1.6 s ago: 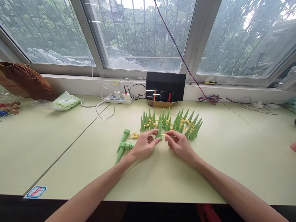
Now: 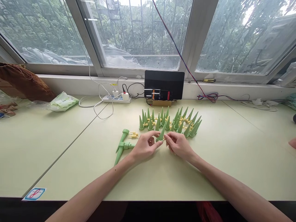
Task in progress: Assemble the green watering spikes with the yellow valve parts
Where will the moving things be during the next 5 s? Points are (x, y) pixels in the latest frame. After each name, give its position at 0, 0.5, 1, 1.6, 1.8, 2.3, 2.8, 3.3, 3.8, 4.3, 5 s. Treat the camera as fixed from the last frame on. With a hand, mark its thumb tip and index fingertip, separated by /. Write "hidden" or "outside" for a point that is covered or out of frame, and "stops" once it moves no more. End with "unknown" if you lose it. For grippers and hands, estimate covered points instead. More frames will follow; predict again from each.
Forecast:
right hand: (164, 136)/(167, 145) (165, 139)/(165, 144) (164, 139)/(168, 146) (164, 137)/(164, 142) (164, 138)/(161, 139) (163, 140)/(163, 144) (162, 139)/(166, 145) (163, 137)/(167, 144) (163, 138)/(166, 144) (163, 138)/(167, 145) (162, 138)/(163, 142)

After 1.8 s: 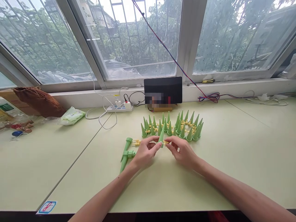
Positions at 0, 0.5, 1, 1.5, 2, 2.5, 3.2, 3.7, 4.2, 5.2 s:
green watering spike: (161, 138) (163, 139) (163, 141) (163, 141) (164, 140) (164, 140) (162, 142) (162, 143) stops
left hand: (163, 143)/(162, 140) (165, 145)/(163, 143) (164, 147)/(164, 141) (164, 147)/(164, 141) (164, 146)/(164, 140) (164, 147)/(164, 141) (164, 149)/(163, 144) (162, 149)/(163, 143) (141, 143)/(145, 143) (143, 143)/(144, 147)
right hand: (167, 144)/(164, 144) (166, 146)/(167, 150) (166, 145)/(170, 151) (166, 143)/(170, 150) (166, 144)/(169, 150) (166, 144)/(170, 150) (166, 144)/(167, 148) (166, 145)/(165, 147) (167, 149)/(164, 144) (167, 148)/(165, 143)

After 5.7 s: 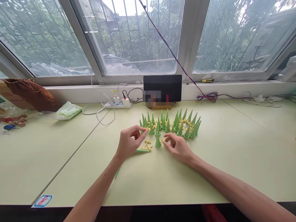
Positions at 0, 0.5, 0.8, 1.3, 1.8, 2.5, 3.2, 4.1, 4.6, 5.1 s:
small yellow valve knob: (148, 129) (162, 142) (162, 142) (167, 133) (167, 136) (163, 140) stops
left hand: (146, 133)/(146, 134) (160, 143)/(161, 145) (160, 143)/(160, 144) (159, 142)/(158, 137) (157, 140)/(157, 142) (158, 140)/(158, 137) (159, 142)/(159, 138) stops
right hand: (165, 142)/(164, 139) (165, 142)/(162, 141) (164, 143)/(163, 143) (168, 135)/(169, 137) (167, 137)/(167, 139) (164, 141)/(163, 142) (164, 140)/(165, 147) (164, 140)/(168, 149) (163, 142)/(164, 143) (164, 140)/(168, 149)

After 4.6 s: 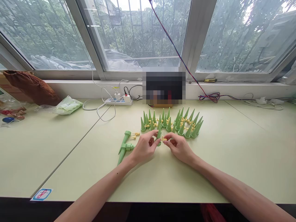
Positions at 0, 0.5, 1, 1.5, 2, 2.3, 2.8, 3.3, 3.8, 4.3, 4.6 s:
yellow valve body: (162, 140) (163, 141) (162, 140) (163, 141) (162, 140) (162, 141) (162, 140) (163, 141) (163, 141) (162, 137) (163, 134)
small yellow valve knob: (165, 139) (165, 140) (164, 140) (165, 139) (164, 140) (164, 140) (164, 140) (164, 141) (165, 141) (164, 137) (164, 133)
right hand: (164, 141)/(164, 141) (165, 138)/(168, 147) (165, 140)/(166, 145) (165, 138)/(168, 147) (164, 141)/(166, 144) (165, 140)/(168, 147) (164, 141)/(165, 145) (164, 142)/(165, 145) (164, 142)/(166, 145) (164, 139)/(170, 145) (163, 141)/(170, 149)

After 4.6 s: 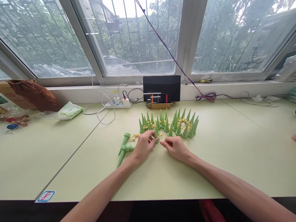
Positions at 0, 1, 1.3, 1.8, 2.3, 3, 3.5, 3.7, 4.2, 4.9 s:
green watering spike: (125, 140) (125, 140) (125, 138) (124, 127) (141, 135) (148, 132) (148, 132) (148, 133) (150, 135) (153, 137)
yellow valve body: hidden (150, 146) (150, 146) (150, 146) (150, 146) (159, 147) (160, 145) (161, 147) (161, 145) (160, 139)
left hand: (158, 138)/(156, 138) (131, 133)/(130, 131) (129, 138)/(129, 136) (129, 122)/(127, 118) (146, 129)/(151, 128) (153, 134)/(158, 135) (153, 133)/(154, 138) (154, 134)/(148, 139) (156, 138)/(155, 141) (158, 139)/(154, 143)
right hand: (161, 142)/(168, 149) (162, 144)/(159, 143) (163, 144)/(159, 144) (160, 146)/(156, 144) (156, 152)/(149, 151) (161, 146)/(156, 148) (162, 145)/(159, 147) (163, 144)/(159, 147) (163, 146)/(159, 146) (166, 138)/(162, 139)

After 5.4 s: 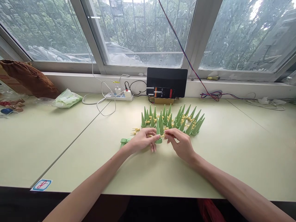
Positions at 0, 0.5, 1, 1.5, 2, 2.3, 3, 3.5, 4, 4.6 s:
yellow valve body: (163, 136) (163, 136) (164, 135) (165, 136) (164, 137) (164, 136) (164, 140) (164, 137) (163, 139) (163, 142)
right hand: (168, 134)/(164, 136) (166, 135)/(166, 137) (165, 136)/(162, 135) (164, 137)/(163, 137) (164, 136)/(163, 138) (165, 138)/(163, 137) (164, 140)/(166, 144) (164, 137)/(165, 140) (164, 140)/(164, 145) (164, 142)/(168, 149)

